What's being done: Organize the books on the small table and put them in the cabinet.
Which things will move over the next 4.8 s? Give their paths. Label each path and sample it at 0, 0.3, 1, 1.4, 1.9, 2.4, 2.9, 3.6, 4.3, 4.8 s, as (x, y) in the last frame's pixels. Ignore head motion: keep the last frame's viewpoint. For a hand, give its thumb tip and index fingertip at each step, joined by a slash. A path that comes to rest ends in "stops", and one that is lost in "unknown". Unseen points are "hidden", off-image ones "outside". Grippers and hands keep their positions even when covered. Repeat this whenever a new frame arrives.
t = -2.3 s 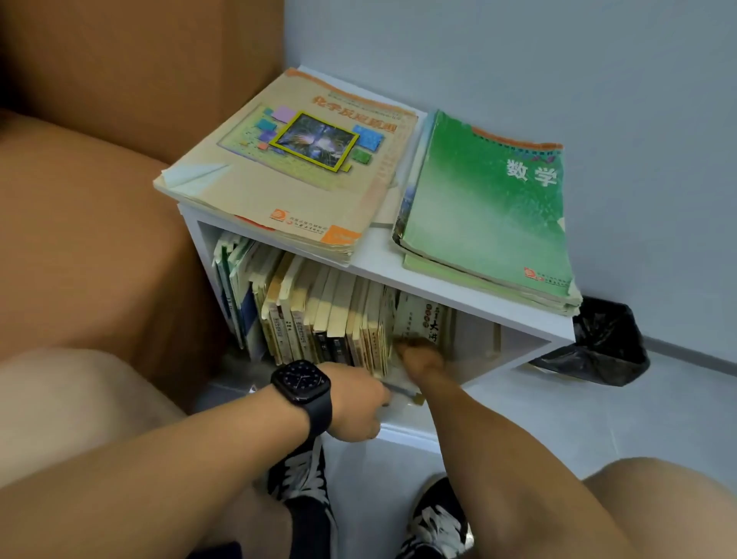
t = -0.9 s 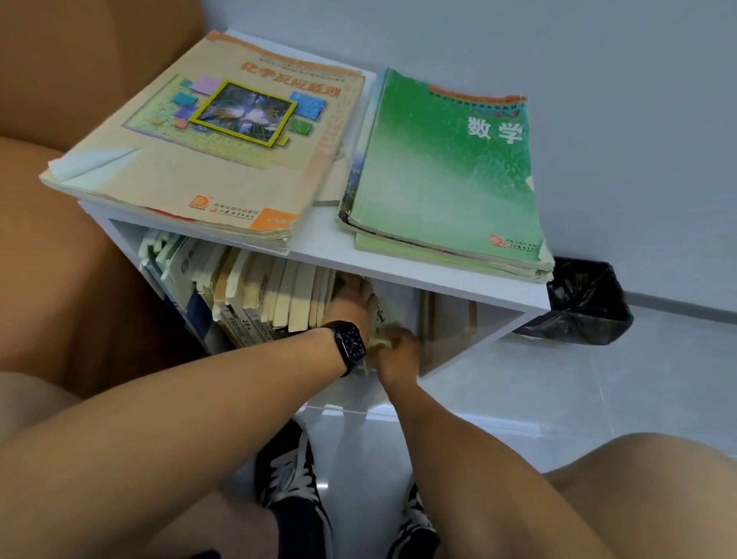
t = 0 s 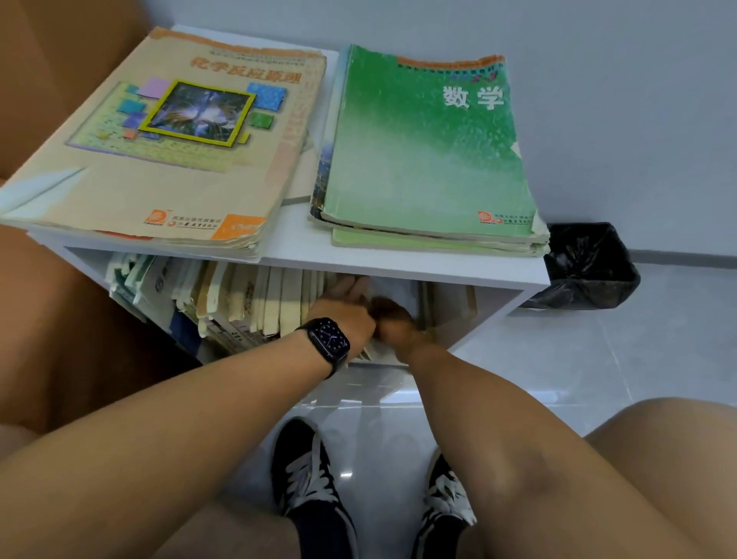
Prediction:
stack of green math textbooks: (424, 148) (424, 148) (424, 148) (424, 148) (424, 148) (424, 148) (433, 152) (409, 173) (443, 177) (450, 192)
white book with black calligraphy: (372, 323) (368, 324) hidden hidden (351, 313) hidden hidden hidden hidden hidden
row of assorted books: (236, 302) (234, 301) (233, 299) (235, 298) (252, 317) stops
left hand: (366, 317)/(369, 295) (349, 325)/(359, 313) (352, 333)/(354, 324) (354, 334)/(363, 322) (334, 372)/(351, 363) (295, 291)/(331, 277) (275, 230)/(275, 170) (297, 205)/(338, 184) (403, 181)/(367, 175) (413, 207)/(417, 191)
right hand: (364, 310)/(360, 313) (377, 315)/(373, 311) (358, 312)/(346, 309) (375, 314)/(361, 313) (366, 341)/(366, 347) (318, 295)/(313, 298) (309, 210)/(353, 155) (283, 277)/(330, 244) (494, 197)/(506, 201) (482, 194)/(504, 210)

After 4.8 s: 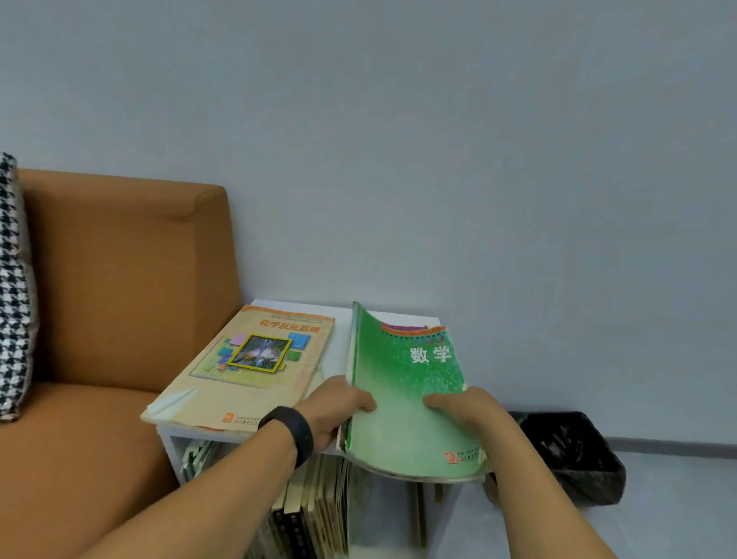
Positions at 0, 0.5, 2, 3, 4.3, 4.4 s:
stack of green math textbooks: (410, 394) (397, 305) outside outside stops
row of assorted books: (294, 501) (294, 501) (294, 501) (278, 513) (314, 505) (326, 503)
left hand: (372, 409)/(377, 399) (368, 342)/(347, 324) (283, 519)/(308, 506) outside outside outside
right hand: (416, 399)/(441, 408) (423, 331)/(442, 319) (387, 493)/(390, 489) (229, 478)/(220, 455) (244, 473)/(294, 434) (252, 469)/(305, 462)

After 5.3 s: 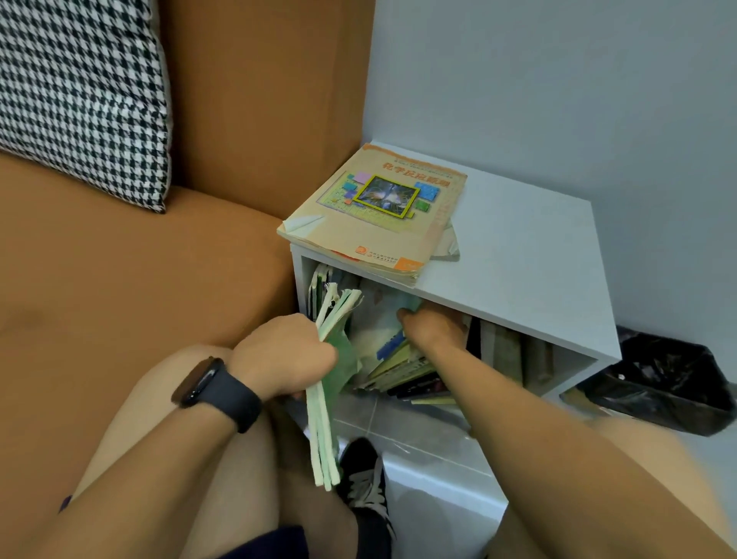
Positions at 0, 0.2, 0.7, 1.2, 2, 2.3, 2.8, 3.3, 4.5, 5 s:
stack of green math textbooks: (328, 380) (347, 363) (383, 359) (368, 355) (382, 330) (369, 327) (408, 315) hidden hidden hidden
row of assorted books: (426, 363) (433, 359) (463, 361) (471, 362) (460, 368) (447, 361) (454, 358) (447, 357) (373, 334) (366, 326)
left hand: (324, 352)/(310, 373) (345, 337)/(328, 349) (397, 329)/(383, 341) (412, 291)/(409, 280) (341, 296)/(328, 291) (346, 300)/(335, 297) (388, 341)/(380, 304) (427, 390)/(448, 339) (405, 327)/(388, 300) (421, 367)/(430, 353)
right hand: (397, 306)/(409, 323) (397, 308)/(407, 323) (418, 319)/(419, 338) (400, 320)/(406, 311) (429, 322)/(421, 334) (390, 322)/(385, 322) (407, 308)/(396, 314) (508, 379)/(523, 382) (414, 340)/(418, 342) (459, 403)/(448, 405)

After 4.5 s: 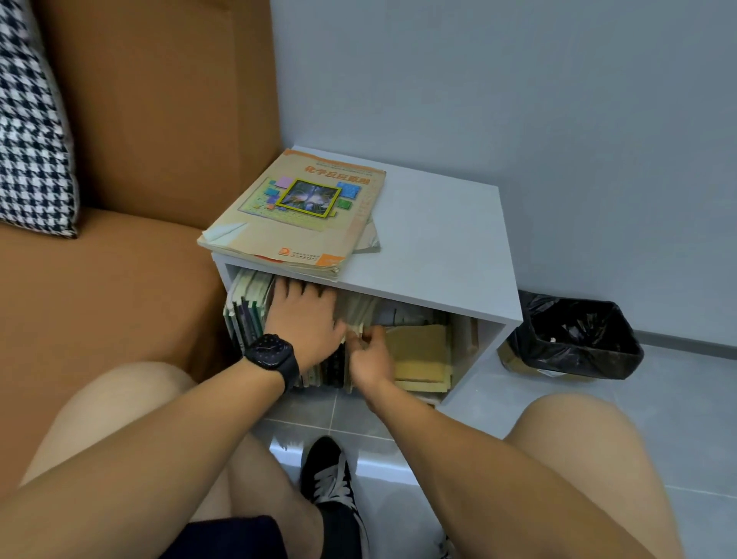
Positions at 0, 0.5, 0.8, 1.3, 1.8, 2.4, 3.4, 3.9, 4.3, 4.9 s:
white book with black calligraphy: (405, 316) (405, 316) (405, 316) (405, 316) (415, 342) (427, 339) (405, 362) (391, 343) (399, 337) hidden
yellow-brown paperback: (412, 355) (406, 357) (405, 356) (397, 343) hidden hidden hidden hidden hidden hidden
row of assorted books: (302, 328) (297, 324) (292, 323) (298, 322) (291, 324) (293, 327) (294, 324) (292, 325) (294, 326) (286, 326)
left hand: (340, 320)/(322, 297) (363, 356)/(372, 342) (360, 350)/(379, 334) (397, 349)/(409, 335) (373, 359)/(376, 350) (373, 358)/(379, 347) (382, 354)/(377, 344) (382, 359)/(389, 335) (385, 345)/(391, 323) (385, 353)/(383, 348)
right hand: (353, 331)/(358, 333) (406, 385)/(397, 388) (424, 360)/(422, 382) (372, 356)/(375, 347) (391, 375)/(402, 352) (426, 365)/(423, 371) (390, 399)/(389, 395) (381, 378)/(376, 362) (395, 376)/(394, 351) (384, 333)/(368, 332)

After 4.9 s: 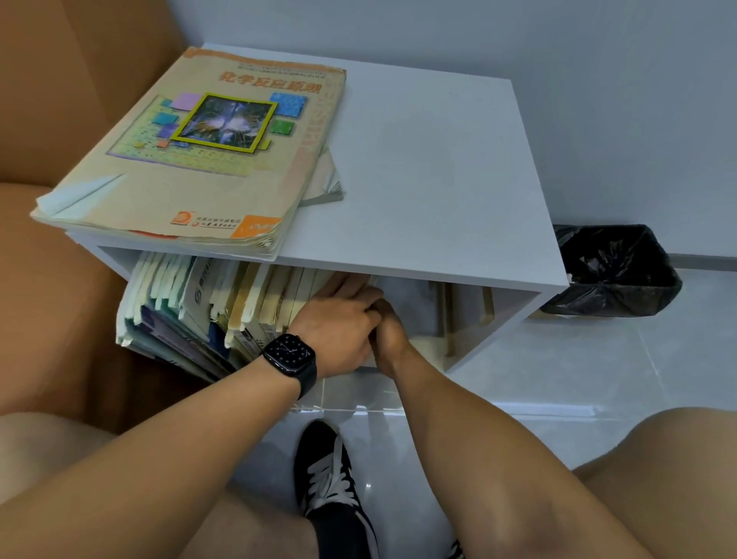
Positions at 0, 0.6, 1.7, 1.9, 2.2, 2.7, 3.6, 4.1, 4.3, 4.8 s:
beige and orange chemistry textbook: (205, 148) (205, 148) (205, 148) (205, 148) (205, 148) (205, 148) (205, 148) (205, 148) (205, 148) (204, 130)
left hand: (370, 335)/(368, 326) (370, 336)/(377, 326) (345, 333)/(370, 321) (347, 336)/(369, 322) (350, 337)/(373, 320) (345, 337)/(369, 319) (357, 337)/(380, 317) (361, 355)/(389, 342) (283, 281)/(312, 291) (199, 198)/(214, 163)
right hand: (370, 300)/(350, 301) (382, 299)/(372, 300) (352, 361)/(368, 316) (341, 358)/(371, 315) (350, 358)/(368, 317) (350, 348)/(374, 317) (350, 351)/(387, 305) (374, 320)/(389, 289) (339, 304)/(319, 317) (296, 206)/(288, 218)

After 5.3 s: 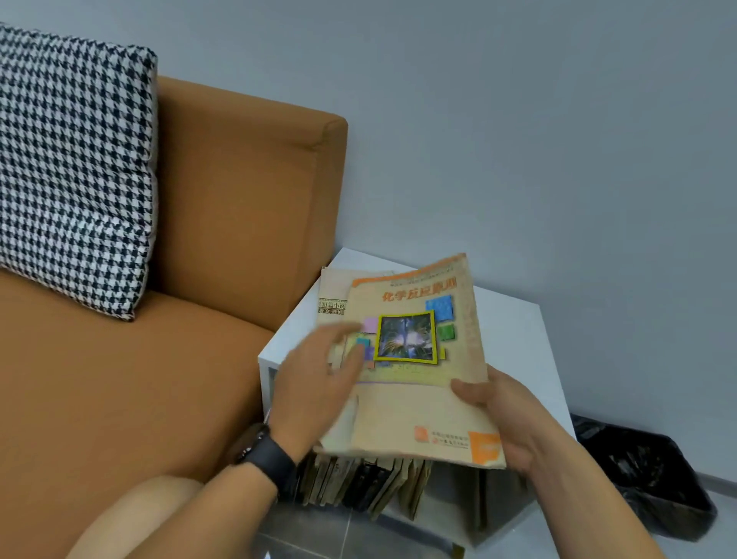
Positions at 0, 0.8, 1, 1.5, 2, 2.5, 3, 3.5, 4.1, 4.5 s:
beige and orange chemistry textbook: (405, 363) (347, 456) (346, 458) (358, 401) (343, 438) (296, 530) (351, 439) (342, 437) (335, 446) (343, 447)
row of assorted books: (359, 482) (359, 482) (359, 482) (359, 482) (359, 482) (359, 482) (457, 521) (437, 486) (436, 475) (435, 475)
left hand: (365, 345)/(363, 327) (345, 365)/(350, 367) (395, 411)/(399, 429) (367, 379)/(380, 351) (330, 473)/(356, 476) (308, 511)/(311, 521) (363, 505)/(367, 466) (335, 503)/(335, 421) (320, 438)/(305, 427) (352, 437)/(334, 422)
right hand: (450, 393)/(436, 370) (396, 447)/(385, 445) (363, 423)/(382, 419) (374, 391)/(385, 441) (384, 413)/(359, 426) (348, 486)/(339, 480) (408, 447)/(396, 435) (423, 452)/(413, 461) (360, 444)/(375, 457) (374, 454)/(395, 431)

